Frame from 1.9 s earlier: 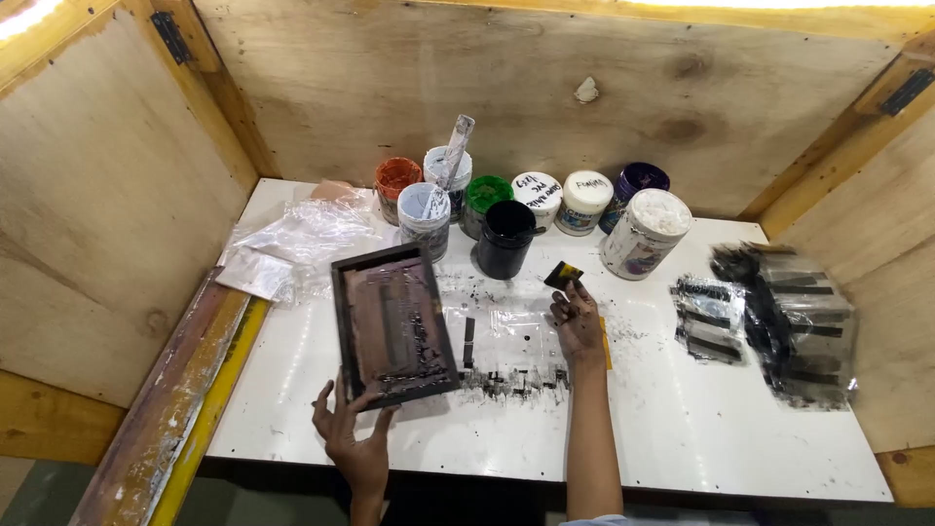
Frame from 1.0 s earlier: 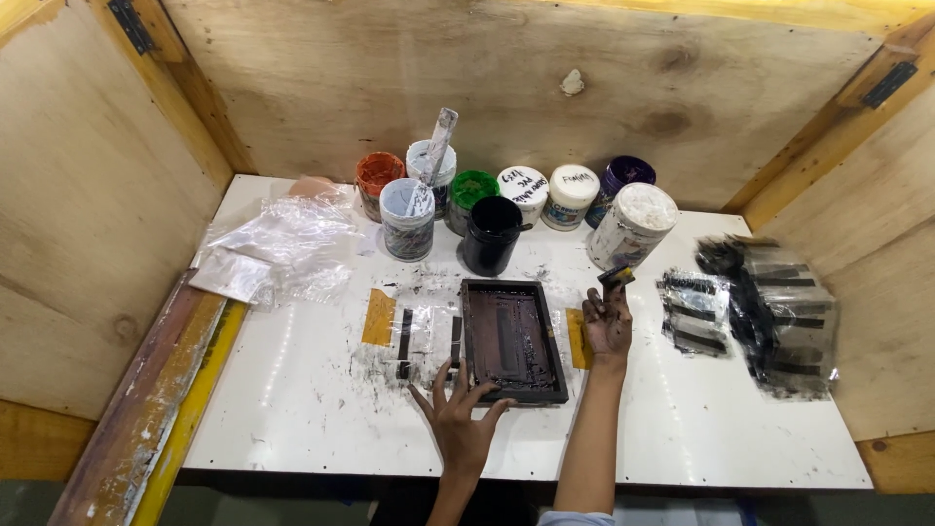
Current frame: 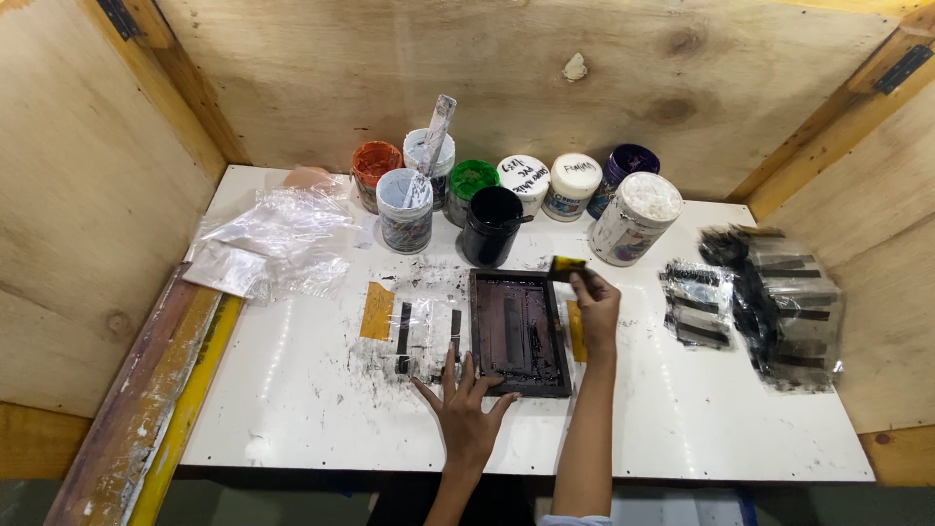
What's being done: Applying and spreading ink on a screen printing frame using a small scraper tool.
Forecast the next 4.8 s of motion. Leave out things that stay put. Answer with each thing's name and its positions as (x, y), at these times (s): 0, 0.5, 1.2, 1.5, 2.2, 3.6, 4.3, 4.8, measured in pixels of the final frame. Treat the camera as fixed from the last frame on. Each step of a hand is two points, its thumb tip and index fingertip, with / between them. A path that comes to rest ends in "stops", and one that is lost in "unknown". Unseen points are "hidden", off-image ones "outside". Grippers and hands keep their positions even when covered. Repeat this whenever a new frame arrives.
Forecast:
small yellow scraper: (567, 269) (511, 288) (504, 299) (503, 313) (501, 349) (507, 298) (504, 335) (501, 362)
left hand: (519, 396)/(502, 384) (519, 396)/(501, 383) (520, 392)/(485, 357) (521, 392)/(473, 346) stops
right hand: (572, 278)/(572, 269) (524, 293)/(522, 277) (528, 304)/(514, 299) (528, 320)/(508, 304) (523, 355)/(509, 341) (523, 300)/(513, 295) (524, 343)/(508, 334) (520, 367)/(505, 357)

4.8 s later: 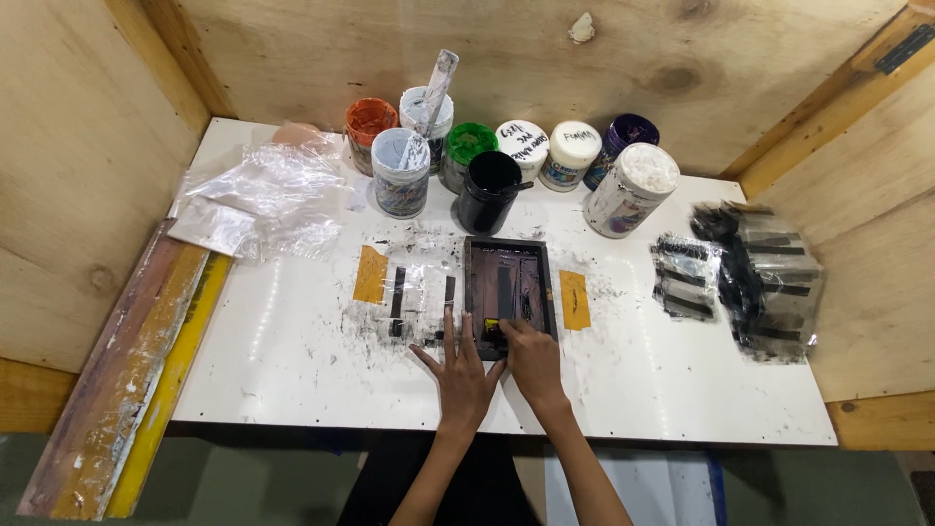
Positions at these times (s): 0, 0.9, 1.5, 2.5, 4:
small yellow scraper: (494, 329) (496, 263) (494, 300) (519, 266) (530, 246)
left hand: (504, 362)/(469, 314) (513, 359)/(468, 316) (512, 361)/(467, 317) (516, 362)/(469, 317) (380, 285)/(363, 256)
right hand: (512, 334)/(497, 325) (517, 267)/(499, 255) (516, 308)/(501, 294) (532, 274)/(529, 266) (543, 268)/(548, 239)

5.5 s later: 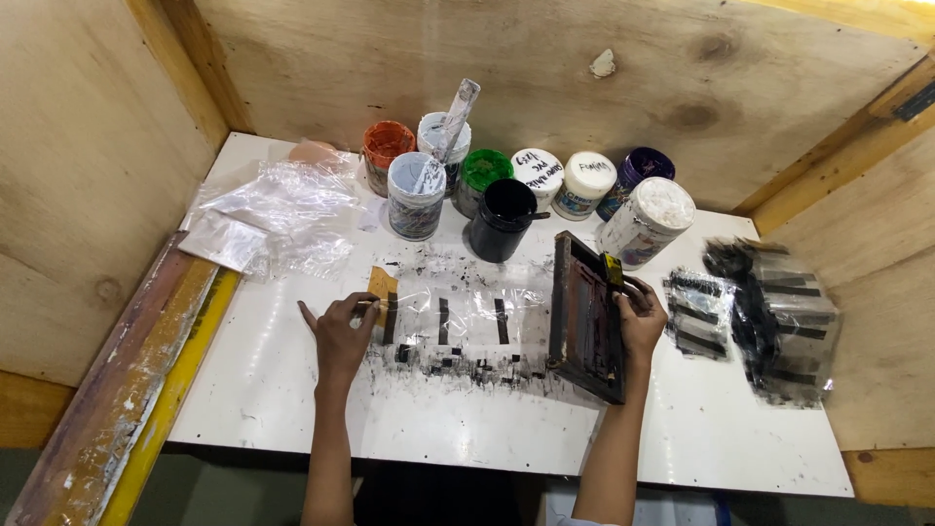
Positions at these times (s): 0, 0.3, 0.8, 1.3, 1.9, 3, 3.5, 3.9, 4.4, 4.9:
black screen printing frame: (587, 317) (581, 320) (525, 325) stops
small yellow scraper: (612, 270) (604, 270) (541, 265) (540, 264) (537, 264) (534, 264) (540, 271) (528, 276) (525, 279) (516, 315)
clear plastic sheet with black stripes: (460, 320) (460, 321) (445, 315) stops
left hand: (376, 304)/(375, 302) (378, 309)/(364, 285) (353, 292)/(323, 274) (381, 300)/(372, 283) (388, 304)/(384, 287) (534, 384)/(494, 318) stops
right hand: (614, 295)/(630, 277) (609, 294)/(623, 276) (556, 288)/(562, 267) (556, 285)/(561, 266) (551, 284)/(558, 264) (544, 258)/(550, 255) (538, 270)/(545, 265) (535, 285)/(540, 266) (538, 287)/(533, 281) (538, 319)/(525, 314)

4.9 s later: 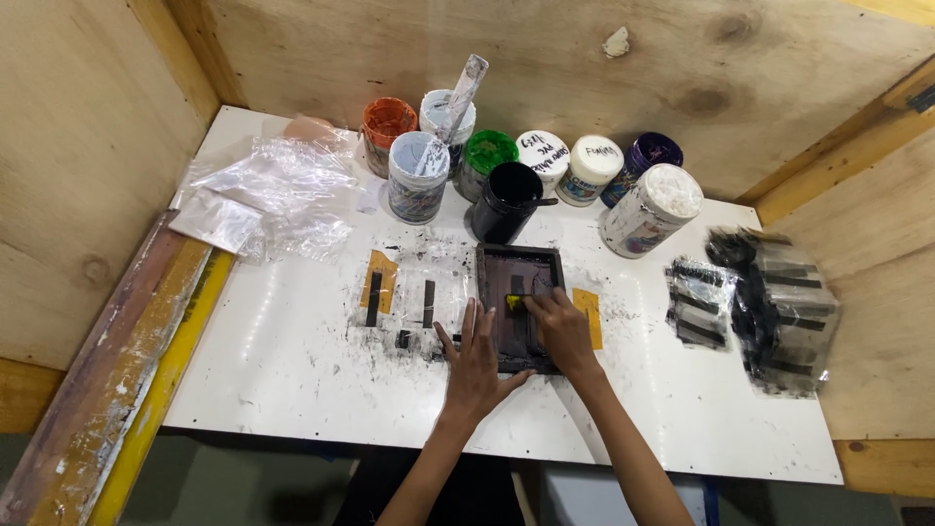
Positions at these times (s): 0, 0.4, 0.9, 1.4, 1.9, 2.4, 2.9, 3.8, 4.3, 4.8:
small yellow scraper: (517, 304) (519, 343) (522, 274) (514, 306) (515, 349) (520, 279) (519, 316) (550, 321) (561, 322) (563, 320)
left hand: (532, 370)/(496, 313) (529, 370)/(495, 311) (533, 370)/(496, 314) (532, 371)/(496, 316) (529, 372)/(495, 315) (531, 372)/(496, 316) (530, 372)/(498, 317) (526, 376)/(502, 329) (529, 370)/(508, 327) (535, 371)/(518, 314)
right hand: (539, 308)/(526, 304) (546, 347)/(530, 341) (537, 280)/(532, 272) (538, 311)/(523, 303) (540, 354)/(526, 347) (538, 277)/(533, 272) (543, 325)/(527, 315) (562, 327)/(562, 319) (569, 327)/(566, 327) (570, 327)/(566, 329)

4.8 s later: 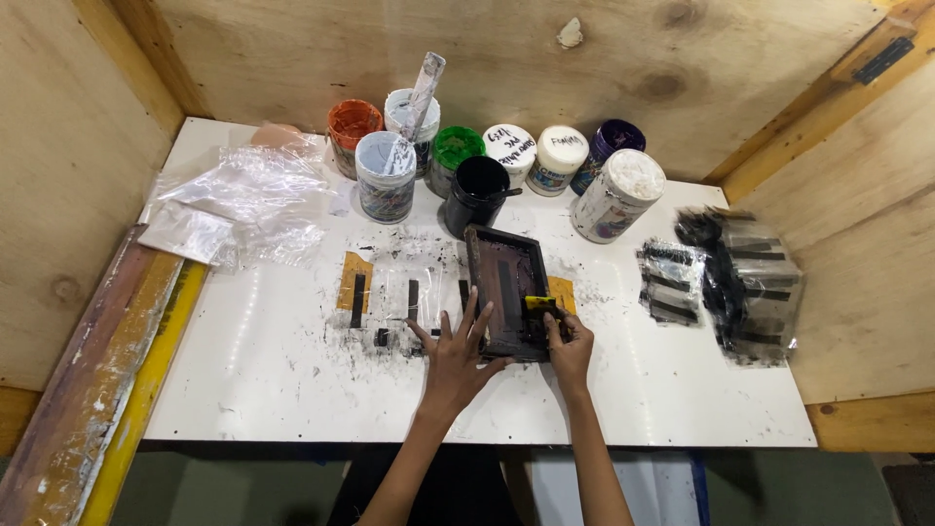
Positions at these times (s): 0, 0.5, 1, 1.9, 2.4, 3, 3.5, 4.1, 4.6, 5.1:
black screen printing frame: (508, 292) (528, 290) (485, 348) (245, 380) (239, 371) stops
small yellow scraper: (539, 305) (560, 301) (543, 351) (305, 377) stops
clear plastic sheet with black stripes: (432, 301) (432, 301) (432, 301) (432, 301) (430, 299) (437, 304) (437, 302) (555, 293) (757, 222) (848, 197)
left hand: (515, 356)/(493, 302) (541, 356)/(538, 333) (473, 433)/(459, 413) (272, 468)/(234, 467) (261, 455)/(222, 438) (366, 454)/(335, 456) (449, 383)/(439, 369) (445, 381)/(435, 361) (446, 377)/(435, 355) (447, 375)/(435, 352)
right hand: (547, 312)/(544, 314) (562, 311)/(563, 307) (553, 364)/(556, 354) (330, 387)/(348, 351) (482, 283)/(499, 267) (507, 272)/(514, 254) (485, 283)/(491, 274) (622, 266)/(617, 268) (840, 212)/(788, 196) (901, 220)/(884, 199)

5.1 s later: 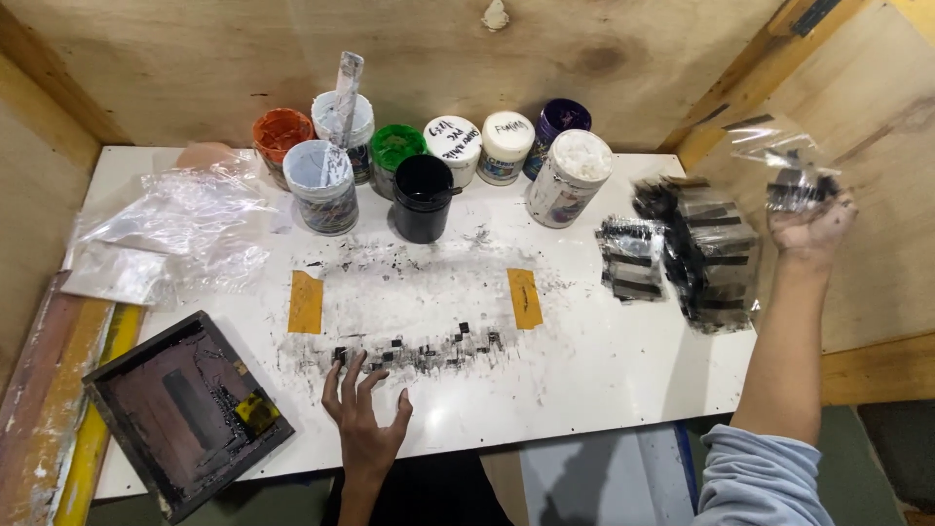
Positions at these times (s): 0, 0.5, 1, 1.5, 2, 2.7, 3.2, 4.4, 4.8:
clear plastic sheet with black stripes: (782, 164) (746, 254) (736, 279) (729, 284) (718, 266) stops
blank clear plastic sheet: (174, 216) (174, 216) (174, 216) (174, 216) (174, 216) (174, 216) (174, 216) (180, 207) (199, 206)
left hand: (402, 394)/(386, 373) (402, 395)/(386, 372) (403, 395)/(386, 374) (403, 395)/(386, 374) (402, 397)/(384, 374) (398, 399)/(386, 384) (378, 412)/(369, 396) (208, 250)/(113, 210) (187, 234)/(125, 205)
right hand: (837, 179)/(818, 160) (784, 256)/(778, 240) (778, 281)/(780, 277) (767, 295)/(762, 292) (787, 329)/(777, 332) (570, 264)/(592, 258) (558, 260)/(567, 254) (546, 259)/(551, 251) (547, 259)/(551, 250)

